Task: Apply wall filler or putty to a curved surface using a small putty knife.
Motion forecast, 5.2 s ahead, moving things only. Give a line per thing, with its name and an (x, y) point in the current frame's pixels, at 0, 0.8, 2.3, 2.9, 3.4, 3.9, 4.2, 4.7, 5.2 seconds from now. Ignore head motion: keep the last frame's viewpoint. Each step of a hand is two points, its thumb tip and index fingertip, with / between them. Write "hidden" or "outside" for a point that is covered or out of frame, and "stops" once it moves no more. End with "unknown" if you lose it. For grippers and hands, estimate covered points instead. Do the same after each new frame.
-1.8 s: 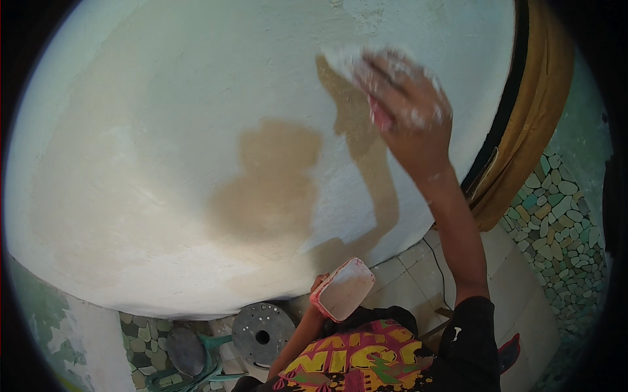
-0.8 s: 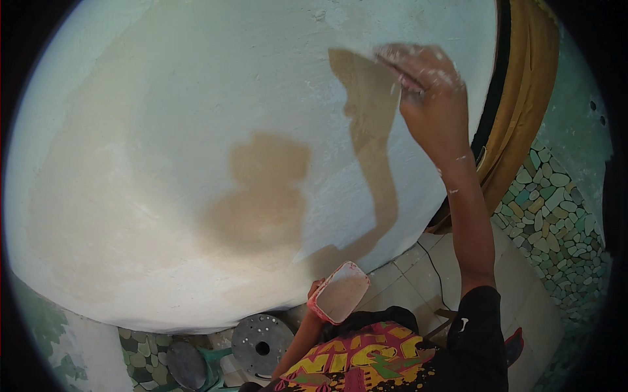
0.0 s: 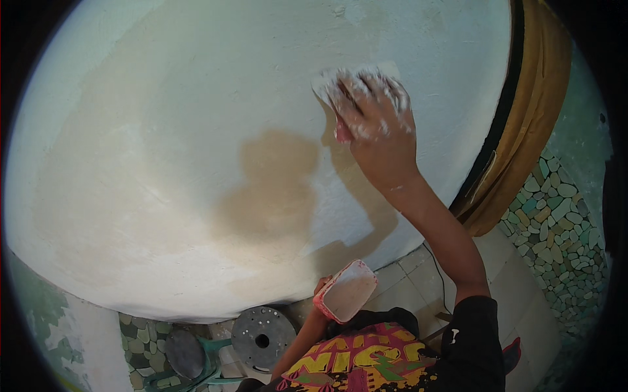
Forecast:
red-handled putty knife: (353, 96) (356, 87) (335, 299) (341, 303) (358, 278) (379, 256) (413, 197) (391, 136) (352, 118)
red plastic putty tub: (346, 291) (345, 298) (336, 302) (338, 301) (341, 299) (329, 294) (334, 288) (337, 289) (341, 288)
left hand: (330, 276)/(346, 275) (328, 283)/(344, 279) (320, 277)/(335, 277) (324, 277)/(343, 279) (332, 277)/(346, 273) (329, 284)/(346, 273) (317, 270)/(340, 264) (324, 272)/(343, 264) (330, 271)/(348, 263)
right hand: (352, 123)/(338, 98) (360, 105)/(352, 78) (348, 301)/(330, 296) (355, 305)/(336, 304) (367, 277)/(358, 268) (385, 260)/(384, 242) (413, 212)/(417, 192) (389, 146)/(385, 123) (350, 141)/(343, 121)

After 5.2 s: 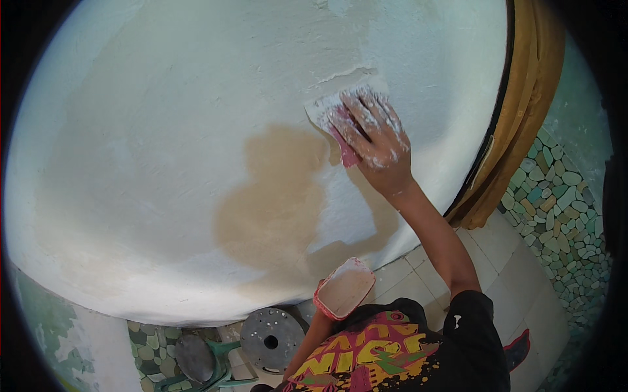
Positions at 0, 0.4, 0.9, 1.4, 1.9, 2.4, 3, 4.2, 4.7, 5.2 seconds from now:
red-handled putty knife: (346, 116) (346, 111) (352, 119) (353, 128) (346, 85) (332, 89) (334, 96) (342, 139) (366, 92) (375, 87)
red plastic putty tub: (345, 289) (348, 287) (348, 288) (351, 290) (352, 289) (352, 288) (352, 286) (324, 287) (326, 289) (326, 280)
left hand: (334, 272)/(352, 263) (336, 272)/(356, 263) (337, 271)/(358, 264) (338, 274)/(360, 265) (342, 271)/(362, 265) (342, 269)/(363, 262) (341, 268)/(361, 262) (309, 271)/(332, 263) (317, 274)/(335, 266) (306, 265)/(328, 254)
right hand: (346, 140)/(337, 120) (347, 132)/(337, 111) (360, 139)/(343, 112) (371, 141)/(353, 118) (355, 103)/(338, 83) (338, 109)/(327, 89) (339, 113)/(324, 86) (344, 155)/(333, 136) (381, 105)/(361, 80) (394, 98)/(374, 76)

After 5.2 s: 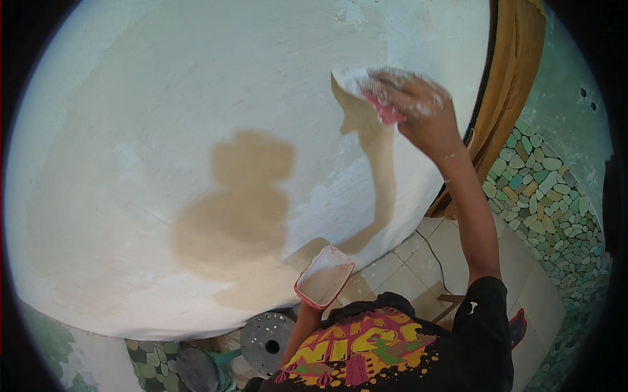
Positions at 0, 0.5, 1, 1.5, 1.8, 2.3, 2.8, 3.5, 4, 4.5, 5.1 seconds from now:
red-handled putty knife: (371, 92) (338, 54) (365, 33) (361, 103) (351, 34) (372, 21) (388, 134) (375, 137) (359, 173) (336, 165) (307, 191)
red plastic putty tub: (325, 277) (326, 274) (323, 279) (319, 282) (321, 284) (321, 284) (319, 285) (320, 287) (326, 286) (329, 288) (336, 288)
left hand: (304, 265)/(325, 252) (304, 264)/(328, 250) (304, 267)/(323, 258) (299, 271)/(321, 260) (308, 276)/(321, 264) (302, 273)/(320, 261) (311, 278)/(326, 266) (309, 274)/(325, 266) (312, 274)/(328, 266) (314, 276)/(331, 265) (323, 276)/(334, 263)
right hand: (388, 102)/(371, 82) (372, 70)/(340, 42) (388, 57)/(356, 31) (390, 108)/(350, 95) (372, 57)/(341, 31) (378, 39)/(355, 14) (384, 147)/(375, 129) (371, 155)/(365, 136) (358, 187)/(352, 171) (336, 185)/(327, 168) (312, 207)/(296, 195)

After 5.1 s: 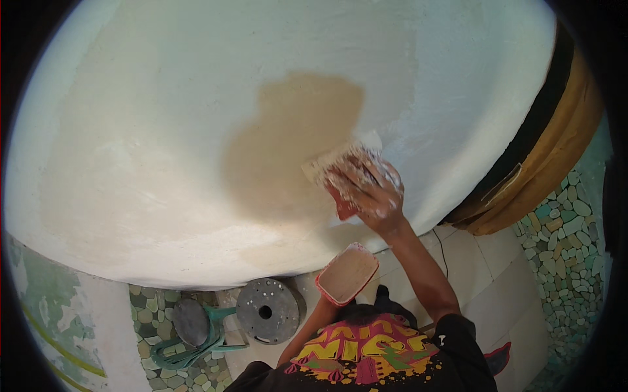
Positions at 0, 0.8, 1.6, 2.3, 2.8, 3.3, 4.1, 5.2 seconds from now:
red-handled putty knife: (342, 172) (358, 122) (413, 135) (413, 152) (393, 165) (390, 140) (388, 163) (352, 156)
red plastic putty tub: (347, 274) (343, 274) (341, 274) (341, 278) (342, 277) (340, 285) (336, 285) (339, 281)
left hand: (337, 259)/(351, 249) (333, 256)/(352, 249) (329, 258)/(349, 252) (331, 260)/(351, 256) (333, 259)/(352, 256) (330, 263)/(350, 259) (324, 268)/(345, 266) (332, 260)/(349, 257)
right hand: (344, 191)/(330, 176) (357, 143)/(353, 123) (409, 149)/(410, 127) (405, 163)/(411, 145) (393, 175)/(396, 156) (398, 151)/(393, 127) (387, 173)/(393, 147) (360, 188)/(366, 153)

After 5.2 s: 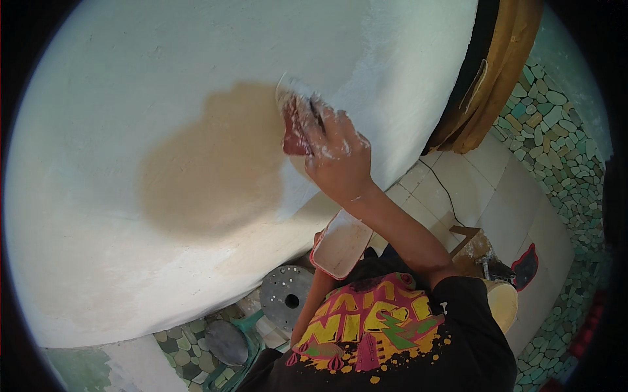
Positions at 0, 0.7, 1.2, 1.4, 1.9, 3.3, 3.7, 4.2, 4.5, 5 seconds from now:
red-handled putty knife: (296, 114) (348, 114) (339, 119) (316, 111) (308, 106) (354, 104) (351, 121) (352, 90) (323, 120) (337, 127)
red plastic putty tub: (342, 245) (345, 250) (349, 253) (352, 252) (354, 251) (356, 240) (357, 235) (362, 237) (370, 232) (370, 233)
left hand: (327, 227)/(343, 218) (332, 235)/(348, 224) (331, 235)/(351, 224) (333, 234)/(352, 222) (338, 232)/(355, 220) (346, 221)/(364, 209) (344, 221)/(357, 209) (343, 227)/(356, 211) (351, 219)/(365, 205) (354, 220)/(367, 207)
right hand: (319, 143)/(308, 103) (343, 132)/(340, 106) (342, 135)/(332, 115) (326, 127)/(313, 110) (323, 127)/(313, 109) (361, 110)/(355, 91) (350, 131)/(344, 120) (348, 101)/(337, 77) (340, 131)/(308, 114) (351, 136)/(323, 123)

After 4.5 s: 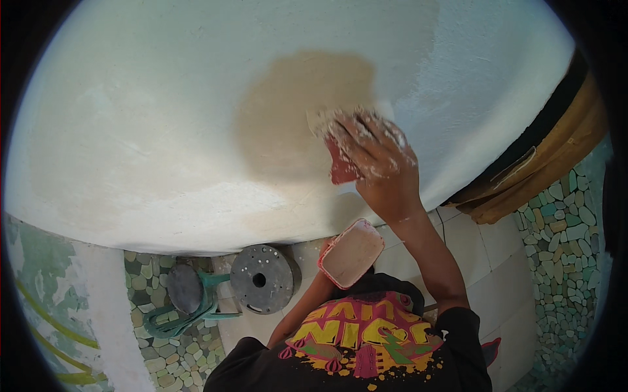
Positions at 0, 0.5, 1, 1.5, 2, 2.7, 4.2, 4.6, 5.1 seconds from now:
red-handled putty knife: (346, 137) (359, 148) (344, 145) (348, 126) (347, 127) (417, 204) (378, 145) (377, 143) (421, 217)
left hand: (340, 234)/(360, 228) (342, 236)/(360, 231) (337, 234)/(360, 227) (337, 234)/(358, 224) (336, 236)/(358, 227) (328, 241)/(351, 231) (319, 246)/(338, 239) stops
right hand: (359, 154)/(335, 126) (369, 162)/(346, 140) (359, 161)/(334, 134) (356, 146)/(341, 121) (357, 146)/(341, 123) (428, 208)/(428, 197) (373, 175)/(361, 151) (379, 178)/(368, 148) (419, 227)/(422, 216)

